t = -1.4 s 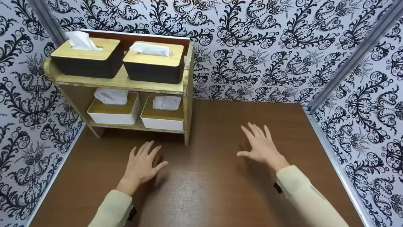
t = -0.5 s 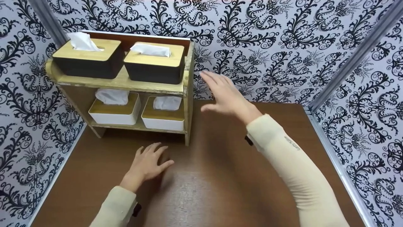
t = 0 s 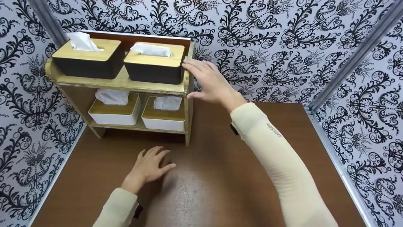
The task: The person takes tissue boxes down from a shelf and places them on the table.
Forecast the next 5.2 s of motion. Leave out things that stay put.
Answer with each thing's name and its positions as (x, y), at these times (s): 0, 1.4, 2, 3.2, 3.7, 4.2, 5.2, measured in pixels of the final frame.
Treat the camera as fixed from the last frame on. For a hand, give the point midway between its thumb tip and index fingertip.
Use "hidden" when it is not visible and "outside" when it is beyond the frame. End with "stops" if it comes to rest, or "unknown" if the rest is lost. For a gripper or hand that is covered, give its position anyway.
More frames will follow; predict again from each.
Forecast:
wooden two-tier shelf: (127, 87) (127, 87) (127, 88) (128, 87) (140, 88) (155, 88) (186, 90)
right hand: (186, 83) (187, 83) (186, 83) (183, 81) (195, 82) (211, 82) (244, 84)

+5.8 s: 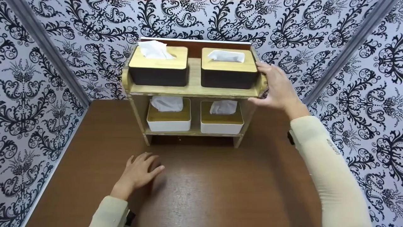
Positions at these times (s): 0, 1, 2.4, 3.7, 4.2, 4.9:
wooden two-tier shelf: (194, 92) (213, 92) stops
black tissue box with wooden lid: (229, 68) (229, 68) (229, 68) (229, 68) (229, 68) (241, 65)
left hand: (163, 163) (160, 162) (154, 111) (160, 82) stops
right hand: (254, 85) (273, 83) (279, 77) (252, 63) unknown

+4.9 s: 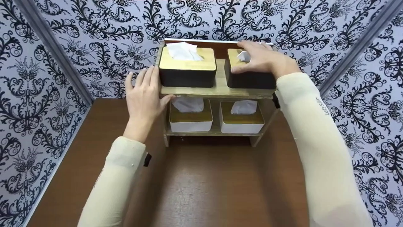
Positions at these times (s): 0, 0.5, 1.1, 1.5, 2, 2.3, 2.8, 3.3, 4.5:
black tissue box with wooden lid: (253, 68) (253, 68) (253, 68) (253, 68) (251, 68) (253, 69) (256, 73) (257, 81) (261, 100)
right hand: (235, 56) (235, 62) (236, 65) (236, 65) (233, 65) (235, 66) (238, 72) (239, 79) (242, 107)

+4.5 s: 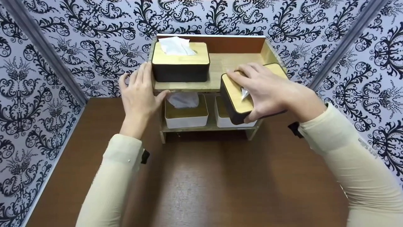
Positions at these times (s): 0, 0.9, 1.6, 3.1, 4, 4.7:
black tissue box with wooden lid: (255, 92) (271, 120) (268, 139) (290, 152) (289, 154) (284, 153)
right hand: (236, 99) (243, 126) (249, 143) (276, 157) (278, 158) (257, 154)

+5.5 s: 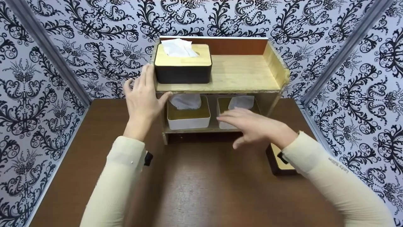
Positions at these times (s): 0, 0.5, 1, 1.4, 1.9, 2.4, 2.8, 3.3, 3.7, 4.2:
black tissue box with wooden lid: (183, 63) (183, 63) (183, 63) (183, 63) (183, 63) (183, 63) (183, 63) (183, 63) (186, 63) (192, 63)
right hand: (227, 134) (212, 93) (205, 68) (197, 61) (187, 61) (181, 59) (181, 62) (180, 60) (182, 62) (188, 61)

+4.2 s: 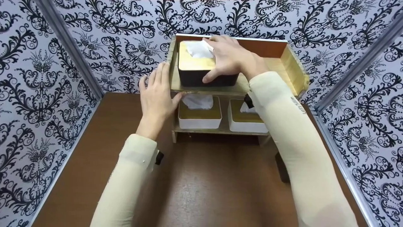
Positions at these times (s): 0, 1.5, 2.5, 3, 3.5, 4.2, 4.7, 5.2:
black tissue box with wooden lid: (208, 64) (236, 89) (244, 121) (242, 139) (242, 148) (247, 157) (253, 165) (257, 164)
right hand: (204, 61) (232, 89) (241, 123) (241, 140) (241, 149) (245, 158) (249, 167) (253, 165)

